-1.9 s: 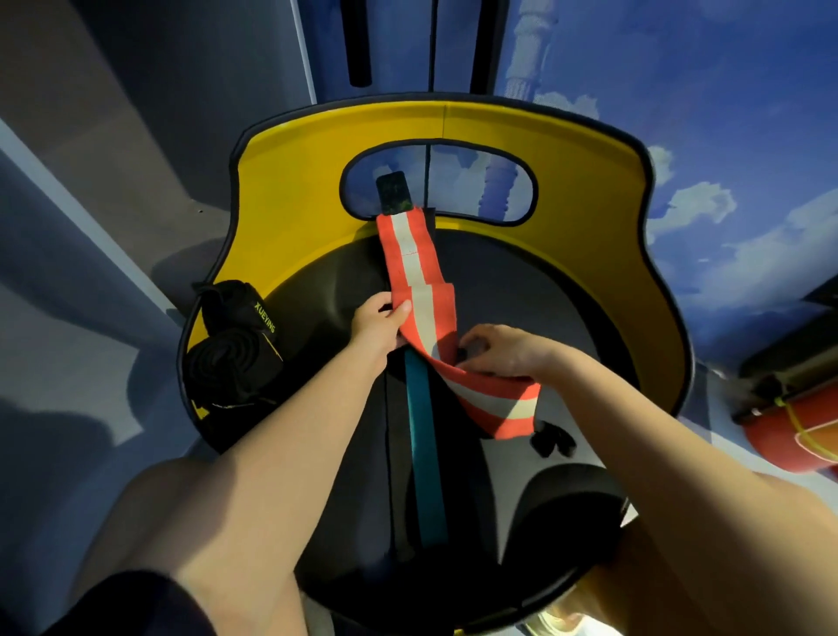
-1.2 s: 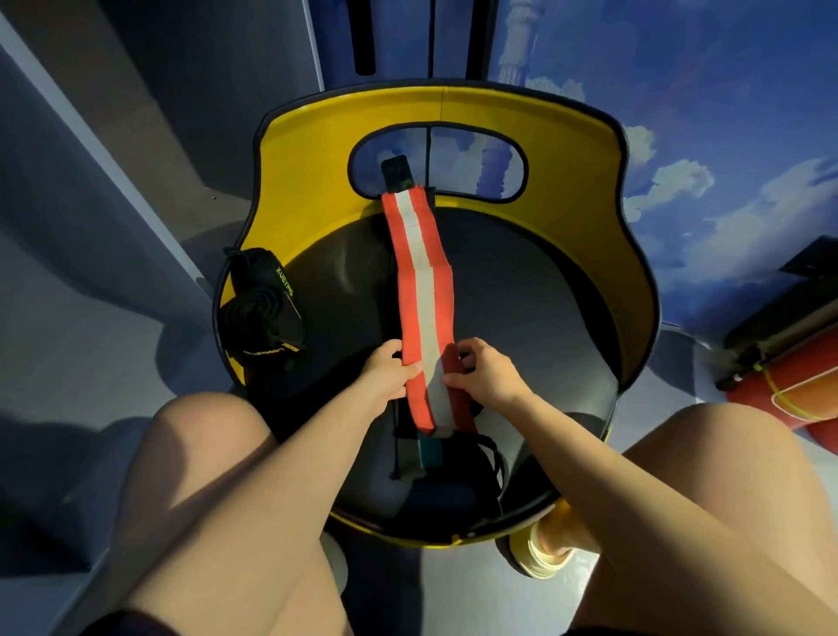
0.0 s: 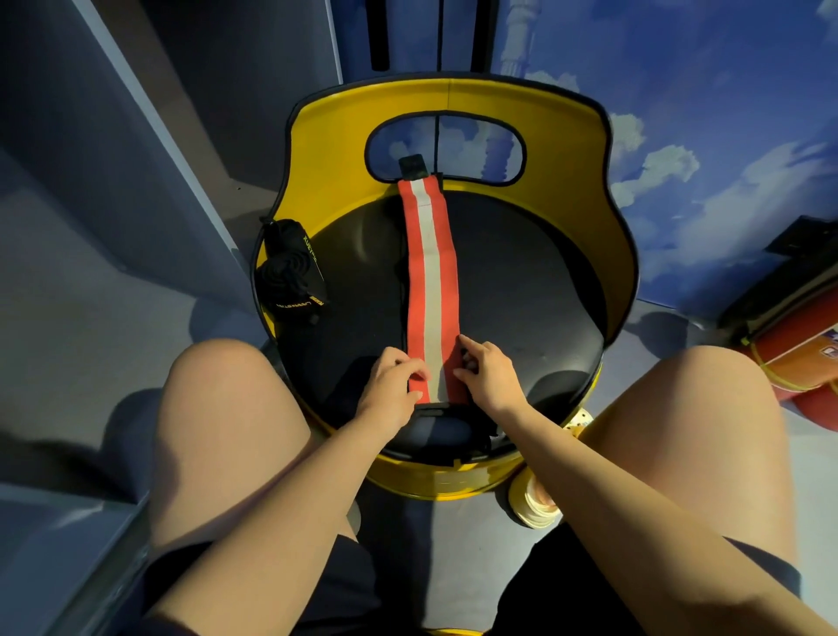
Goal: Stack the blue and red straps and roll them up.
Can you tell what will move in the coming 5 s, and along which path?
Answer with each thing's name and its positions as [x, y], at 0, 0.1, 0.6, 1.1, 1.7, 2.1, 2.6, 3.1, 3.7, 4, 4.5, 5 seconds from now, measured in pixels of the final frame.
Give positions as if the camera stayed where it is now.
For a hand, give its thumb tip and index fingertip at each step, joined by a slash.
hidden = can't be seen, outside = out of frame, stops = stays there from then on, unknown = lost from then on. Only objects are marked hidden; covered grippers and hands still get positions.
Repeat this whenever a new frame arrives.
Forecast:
red strap with white stripe: [432, 288] [432, 289] [430, 289] [429, 283] [428, 276] [428, 280] [425, 280] [424, 280] [424, 272] [425, 282] stops
black strap with blue stripe: [433, 410] [433, 410] [435, 404] [436, 396] [425, 392] [424, 401] hidden hidden [427, 400] [429, 398] [430, 395] [432, 392]
left hand: [417, 392]/[429, 379] [424, 393]/[434, 394] [433, 404]/[438, 392] [425, 389]/[428, 377] [424, 389]/[423, 377] [410, 338]/[408, 324] [406, 295]/[413, 252] [403, 305]/[414, 272] [435, 379]/[433, 367] [421, 408]/[431, 387] [422, 402]/[431, 385] [417, 386]/[422, 382]
right hand: [461, 371]/[463, 331] [460, 370]/[462, 330] [451, 378]/[444, 360] [445, 399]/[446, 380] [439, 366]/[450, 336] [441, 327]/[449, 305] [429, 289]/[439, 260] [429, 293]/[435, 265] [445, 389]/[434, 381] [443, 415]/[429, 387] [443, 410]/[425, 396] [445, 389]/[443, 384]

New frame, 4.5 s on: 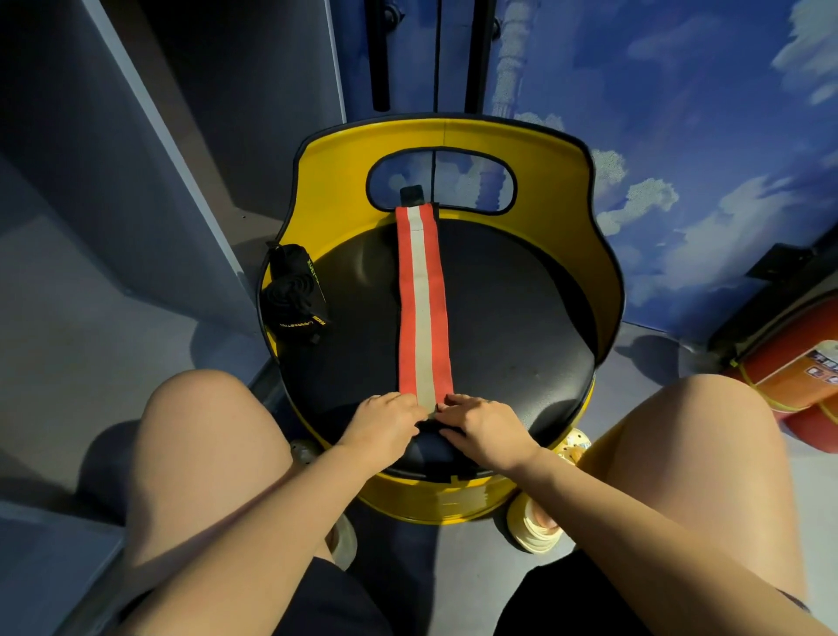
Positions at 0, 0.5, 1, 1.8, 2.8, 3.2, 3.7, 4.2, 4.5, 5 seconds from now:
red strap with white stripe: [423, 306] [422, 301] [421, 299] [420, 291] [420, 279] [418, 277] [418, 272] [417, 265] stops
black strap with blue stripe: [428, 412] [430, 409] [427, 408] [426, 392] [426, 373] [425, 366] [425, 356] [423, 348] stops
left hand: [420, 418]/[429, 402] [415, 403]/[420, 398] [417, 387]/[413, 387] [421, 389]/[417, 377] [416, 371]/[417, 352] [418, 371]/[414, 342] [417, 353]/[418, 333] [417, 342]/[415, 324] [419, 343]/[425, 308] [422, 342]/[421, 318]
right hand: [441, 426]/[423, 412] [443, 405]/[440, 401] [445, 391]/[445, 391] [444, 408]/[436, 387] [438, 384]/[431, 353] [439, 366]/[429, 342] [438, 347]/[430, 338] [434, 353]/[424, 325] [432, 340]/[421, 319] [433, 350]/[417, 318]

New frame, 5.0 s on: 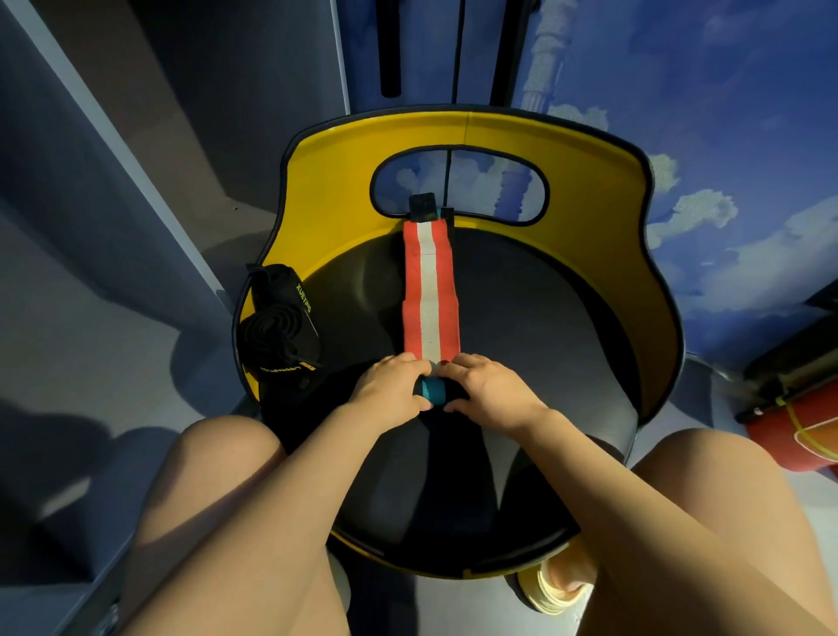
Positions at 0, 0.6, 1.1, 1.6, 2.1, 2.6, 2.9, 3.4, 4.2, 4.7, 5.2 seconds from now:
red strap with white stripe: [429, 292] [429, 314] [428, 308] [430, 305] [426, 302] [432, 303] [431, 304] [428, 301] [432, 291] stops
black strap with blue stripe: [433, 389] [432, 412] [433, 398] [432, 392] [433, 388] [433, 388] [435, 387] [438, 384] [436, 363] [436, 354] [437, 355]
left hand: [431, 394]/[430, 361] [432, 416]/[432, 389] [427, 391]/[426, 370] [436, 402]/[431, 363] [436, 402]/[429, 370] [434, 403]/[429, 372] [438, 400]/[431, 370] [442, 396]/[427, 359] [441, 376]/[437, 336] [442, 365]/[434, 324] [434, 368]/[431, 333]
right hand: [444, 405]/[427, 362] [441, 414]/[433, 395] [446, 416]/[428, 373] [438, 379]/[442, 369] [437, 327]/[448, 326] [447, 334]/[459, 327] [444, 334]/[463, 316] [453, 408]/[430, 361] [444, 362]/[436, 338] [446, 372]/[437, 322] [444, 371]/[439, 324]

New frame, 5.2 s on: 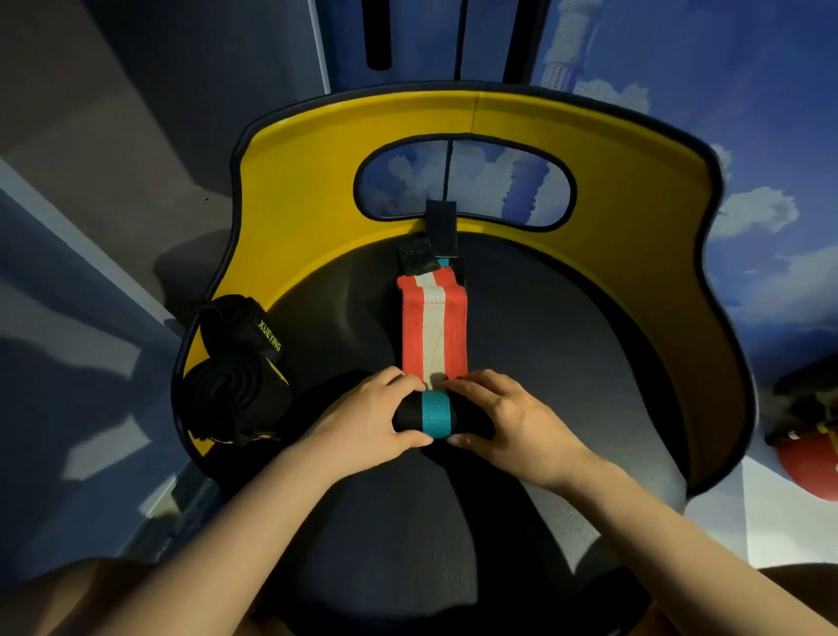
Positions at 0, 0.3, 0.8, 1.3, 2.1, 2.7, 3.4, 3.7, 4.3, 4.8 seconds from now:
red strap with white stripe: [433, 325] [433, 322] [439, 327] [435, 322] [433, 322] [437, 332] [433, 344] [435, 331] [435, 330] [441, 317]
black strap with blue stripe: [437, 413] [441, 404] [442, 406] [440, 398] [439, 389] [445, 392] [446, 397] [448, 396] [444, 387] [454, 378]
left hand: [434, 432]/[430, 381] [438, 420]/[432, 369] [443, 419]/[439, 373] [443, 406]/[432, 362] [437, 408]/[428, 347] [448, 426]/[440, 358] [449, 426]/[445, 371] [452, 422]/[444, 369] [454, 407]/[439, 361] [448, 406]/[449, 340]
right hand: [447, 436]/[440, 372] [452, 424]/[445, 370] [452, 408]/[443, 375] [452, 426]/[439, 359] [445, 427]/[437, 348] [452, 420]/[434, 375] [450, 331]/[461, 335] [459, 334]/[456, 324] [460, 424]/[446, 366] [456, 376]/[445, 348]

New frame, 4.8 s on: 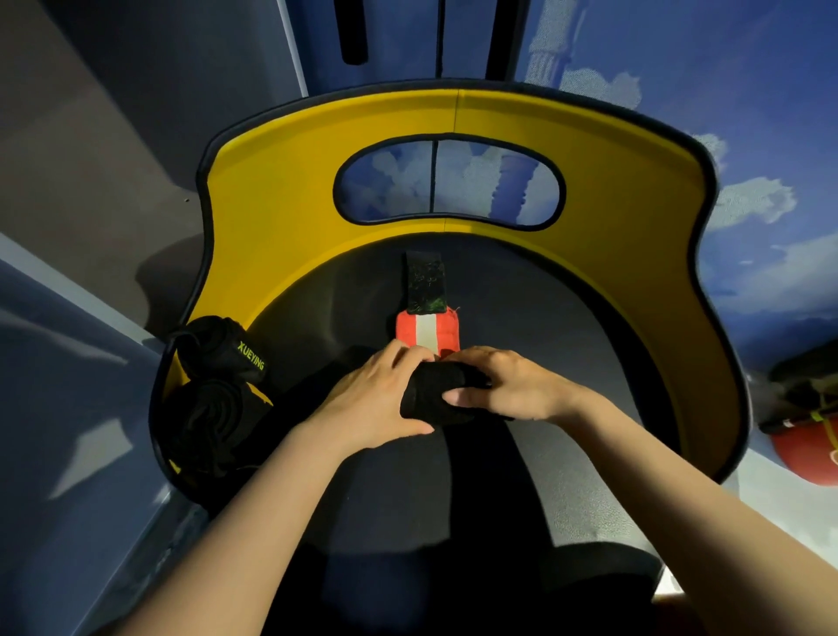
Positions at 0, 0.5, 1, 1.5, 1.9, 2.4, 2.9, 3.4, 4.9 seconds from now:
red strap with white stripe: [427, 330] [416, 343] [430, 354] [426, 371] [435, 379] [431, 377] [449, 375] [441, 370] [299, 348]
black strap with blue stripe: [443, 393] [432, 392] [440, 398] [436, 397] [431, 404] [429, 394] [438, 381] [406, 384] [297, 361]
left hand: [436, 423]/[436, 353] [434, 410]/[415, 345] [431, 430]/[436, 354] [431, 425]/[426, 357] [428, 428]/[431, 352] [433, 413]/[429, 351] [429, 399]/[444, 320] [424, 424]/[426, 336] [303, 391]/[286, 298]
right hand: [444, 393]/[433, 362] [450, 431]/[425, 354] [452, 424]/[425, 361] [452, 434]/[429, 360] [442, 420]/[429, 377] [445, 435]/[430, 345] [433, 411]/[439, 341] [444, 415]/[435, 331] [302, 394]/[317, 342]

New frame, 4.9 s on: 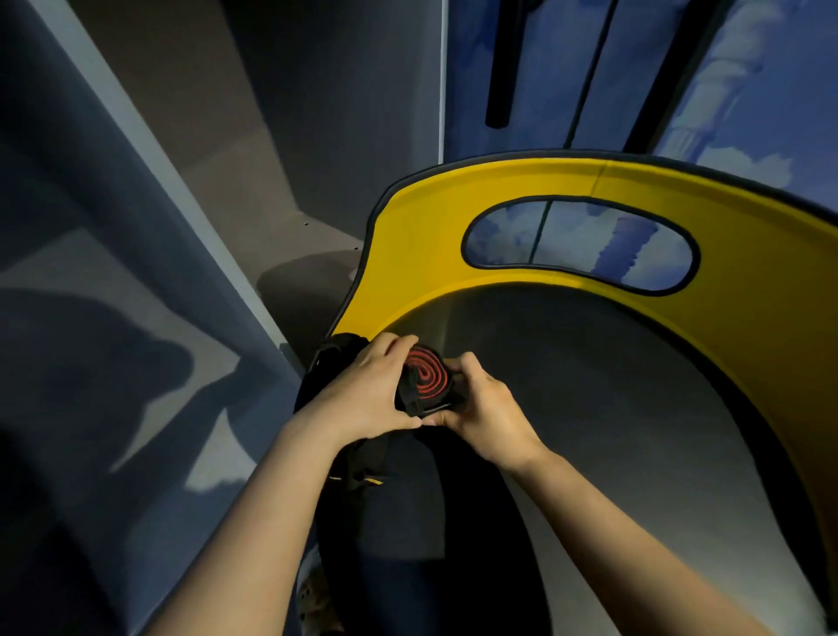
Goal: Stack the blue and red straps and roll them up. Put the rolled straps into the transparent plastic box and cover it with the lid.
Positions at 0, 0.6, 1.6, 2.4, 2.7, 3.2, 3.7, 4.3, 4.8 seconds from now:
red strap with white stripe: [426, 376] [427, 375] [409, 385] stops
left hand: [425, 418]/[419, 328] [420, 407]/[417, 329] [430, 445]/[412, 339] [317, 249]/outside unknown
right hand: [422, 420]/[442, 374] [427, 416]/[442, 381] [503, 425]/[511, 353] [531, 260]/[557, 3] unknown

